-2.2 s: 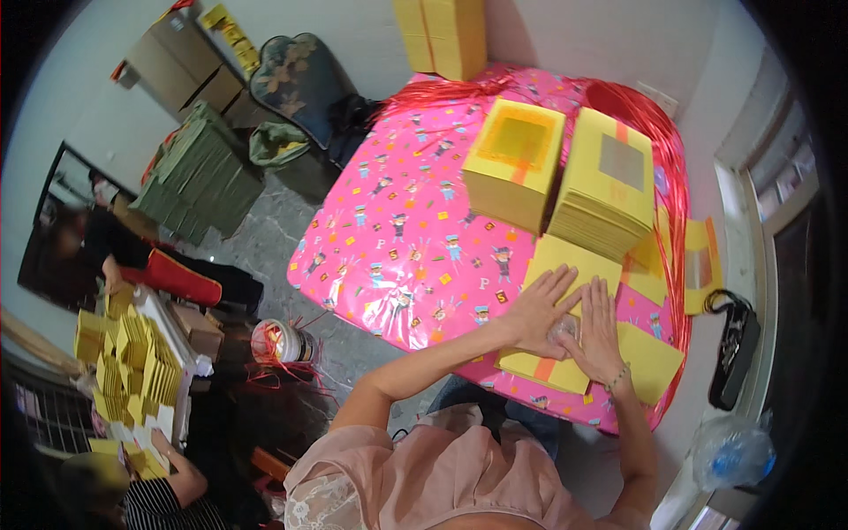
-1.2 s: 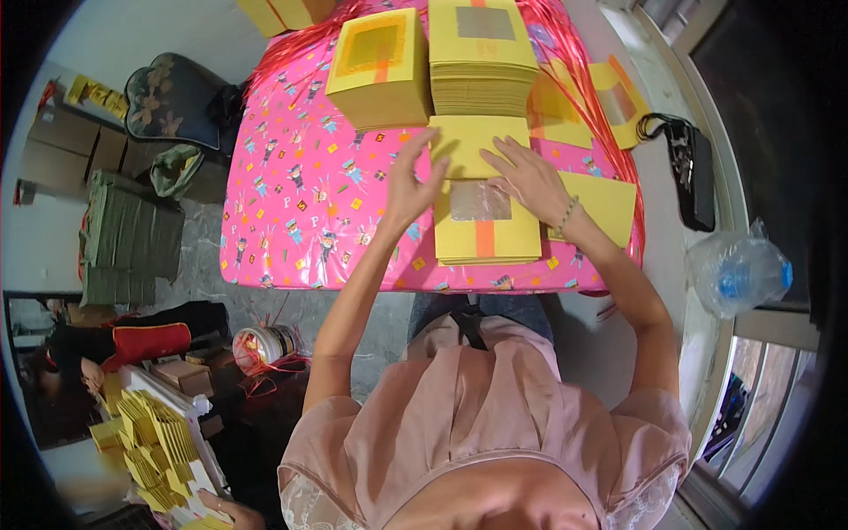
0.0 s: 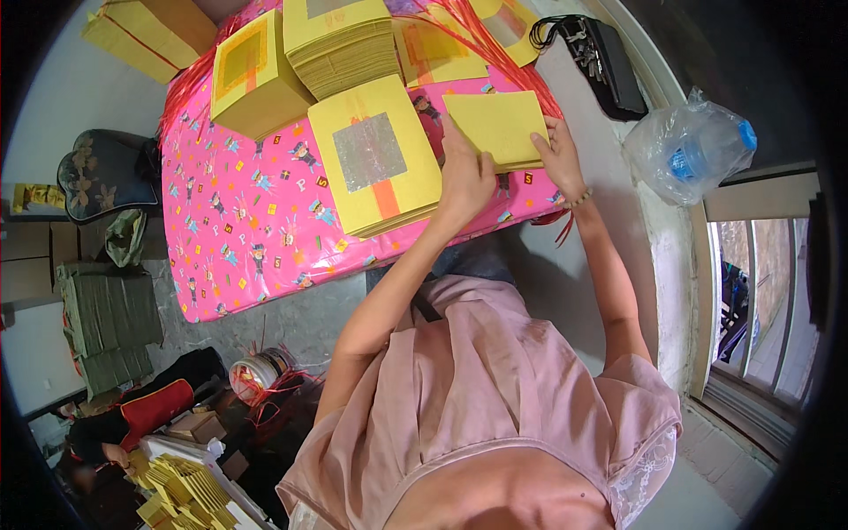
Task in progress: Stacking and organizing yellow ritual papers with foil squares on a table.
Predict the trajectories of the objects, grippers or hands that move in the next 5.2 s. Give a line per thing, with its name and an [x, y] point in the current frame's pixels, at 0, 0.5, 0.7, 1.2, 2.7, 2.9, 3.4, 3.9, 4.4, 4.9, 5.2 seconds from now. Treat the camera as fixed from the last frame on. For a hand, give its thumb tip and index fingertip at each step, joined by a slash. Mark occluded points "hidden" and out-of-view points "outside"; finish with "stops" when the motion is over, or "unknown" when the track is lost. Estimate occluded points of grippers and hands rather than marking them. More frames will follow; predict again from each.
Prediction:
yellow foil paper bundle: [370, 151] [370, 151] [370, 151] [370, 151] [366, 153] [366, 153] [366, 154] [368, 152] [361, 153] [357, 128] [363, 111]
left hand: [481, 153]/[443, 107] [482, 168]/[454, 128] [483, 163]/[453, 128] [486, 160]/[468, 129] [379, 229]/[372, 208] [376, 225]/[374, 208] [376, 223]/[375, 209] [375, 219]/[375, 207] [372, 210]/[366, 202] [385, 186]/[373, 149] [407, 164]/[384, 116]
right hand: [531, 134]/[536, 121] [531, 143]/[542, 127] [530, 145]/[541, 128] [511, 151]/[521, 121] [429, 205]/[423, 186] [426, 199]/[425, 191] [423, 196]/[424, 191] unknown

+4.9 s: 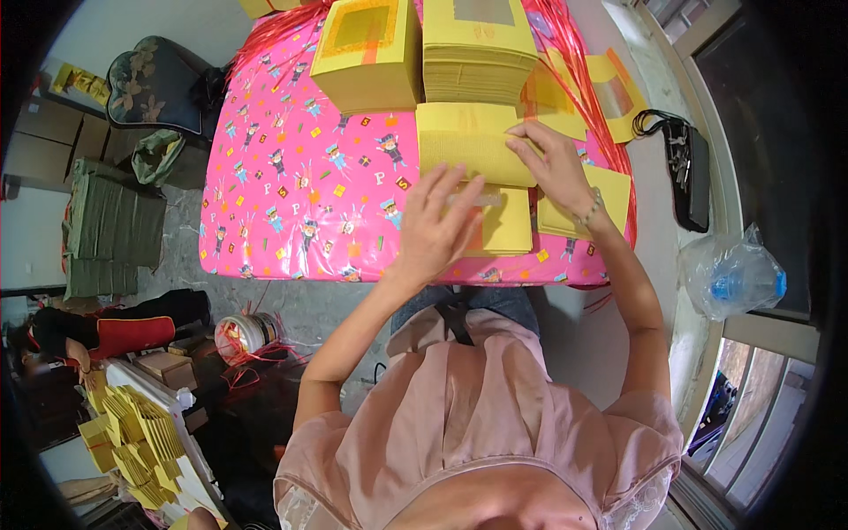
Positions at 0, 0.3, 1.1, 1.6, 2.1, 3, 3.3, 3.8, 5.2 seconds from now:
yellow foil paper bundle: [473, 151] [475, 135] [474, 141] [474, 143] [471, 142] [468, 140] [465, 141] [467, 141] [495, 162]
left hand: [474, 215]/[482, 178] [497, 200]/[494, 147] unknown
right hand: [509, 143]/[513, 139] [494, 109]/[498, 106] [463, 108]/[461, 105] [461, 110]/[457, 105] [461, 109]/[458, 102] [496, 180]/[494, 143] [485, 192]/[489, 142] [482, 199]/[477, 149] [544, 190]/[546, 170]

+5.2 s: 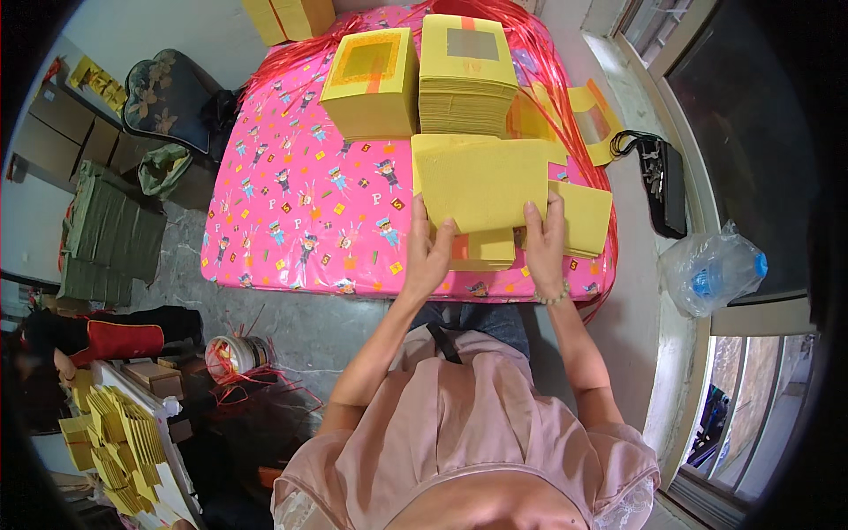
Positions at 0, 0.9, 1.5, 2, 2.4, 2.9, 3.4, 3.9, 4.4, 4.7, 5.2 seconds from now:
yellow foil paper bundle: [482, 184] [562, 218] [560, 222] [554, 218] [555, 219] [563, 218] [557, 222] [556, 221] [568, 212] stops
yellow foil paper bundle: [474, 245] [474, 245] [474, 245] [474, 245] [474, 245] [474, 245] [474, 245] [474, 245] [474, 245] [474, 245] [456, 189]
left hand: [453, 218]/[441, 186] [544, 223]/[530, 176] [536, 236]/[525, 177] [548, 242]/[551, 213] [550, 242]/[550, 212] [565, 230]/[556, 199] [578, 223]/[554, 195] [578, 223]/[554, 191] [542, 207]/[541, 182] [443, 246]/[444, 229] [438, 264]/[424, 223]
right hand: [525, 204]/[527, 188] [581, 232]/[592, 230] [582, 236]/[604, 224] [559, 234]/[577, 206] [560, 234]/[578, 208] [578, 259]/[602, 237] [579, 258]/[591, 245] [577, 258]/[589, 244] [601, 248]/[618, 232] [528, 248]/[530, 231] [501, 264]/[501, 232]

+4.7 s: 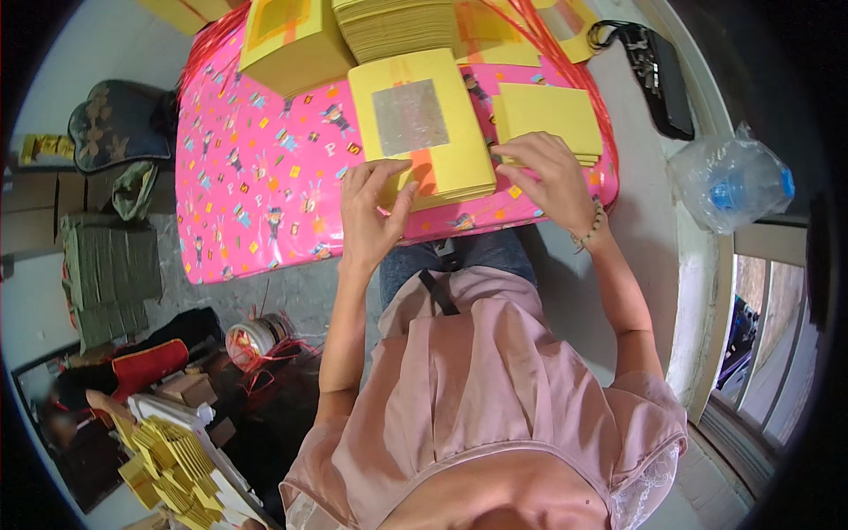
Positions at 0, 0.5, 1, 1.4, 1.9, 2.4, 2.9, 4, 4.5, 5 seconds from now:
yellow foil paper bundle: [409, 117] [408, 119] [408, 117] [415, 108] [412, 86] [415, 87] [418, 90] [408, 88] stops
left hand: [408, 186]/[404, 167] [410, 206]/[382, 165] [403, 191]/[380, 155] [381, 143]/[342, 112] [450, 137]/[432, 86] [450, 132]/[430, 84] unknown
right hand: [508, 168]/[506, 148] [481, 191]/[472, 156] [478, 163]/[480, 150] [468, 94]/[478, 94] [440, 50]/[448, 51] [399, 60]/[397, 56] [398, 62]/[396, 62] [426, 81]/[416, 62] [438, 145]/[437, 91] [430, 163]/[421, 99]

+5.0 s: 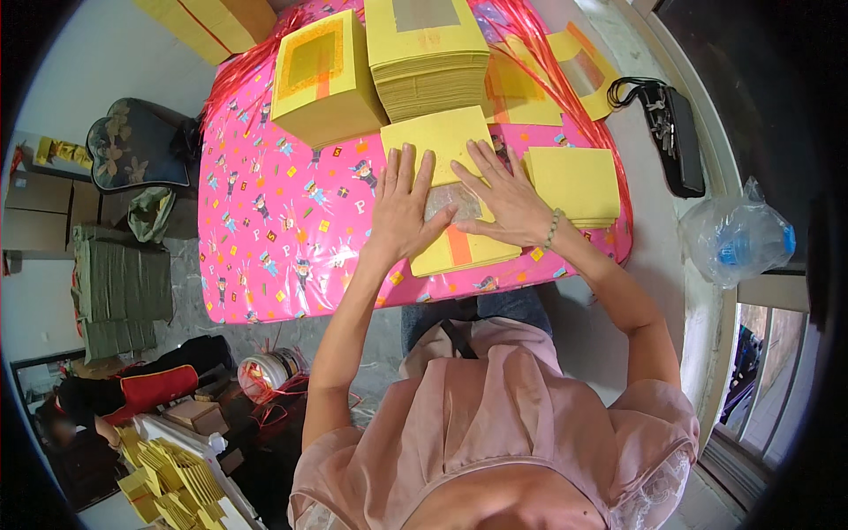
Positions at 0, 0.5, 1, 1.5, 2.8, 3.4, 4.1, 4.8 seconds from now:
yellow foil paper bundle: [439, 147] [440, 148] [444, 136] [565, 172] [564, 187] [561, 188] [569, 183] [571, 188]
left hand: [452, 208]/[428, 153] [439, 192]/[424, 150] [415, 160]/[424, 130] [542, 191]/[565, 164] [551, 216]/[549, 202] [545, 214]/[547, 199] [444, 250]/[451, 228] [441, 270]/[435, 242]
right hand: [461, 227]/[454, 163] [465, 191]/[455, 152] [466, 161]/[464, 139] [596, 177]/[601, 152] [590, 189]/[600, 163] [560, 203]/[567, 171] [574, 187]/[571, 164] [506, 255]/[498, 225]

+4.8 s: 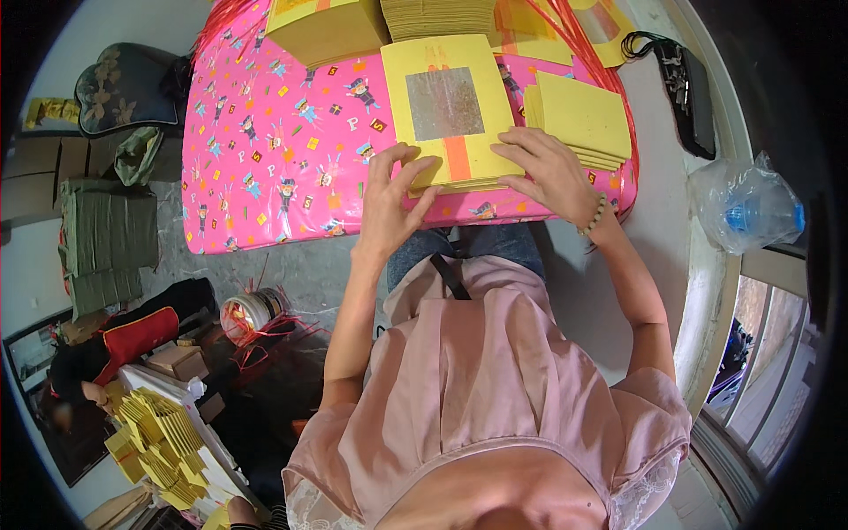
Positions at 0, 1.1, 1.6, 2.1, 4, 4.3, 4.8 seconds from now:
yellow foil paper bundle: [444, 103] [444, 103] [444, 103] [444, 104] [446, 69] stops
left hand: [435, 191]/[431, 159] [430, 197]/[395, 154] [428, 195]/[399, 152] [426, 180]/[412, 155] [474, 125]/[463, 72] stops
right hand: [506, 181]/[500, 147] [468, 183]/[459, 145] [470, 182]/[460, 144] [472, 181]/[466, 147] [447, 43]/[453, 36] [430, 46]/[433, 44] [430, 48]/[431, 45]

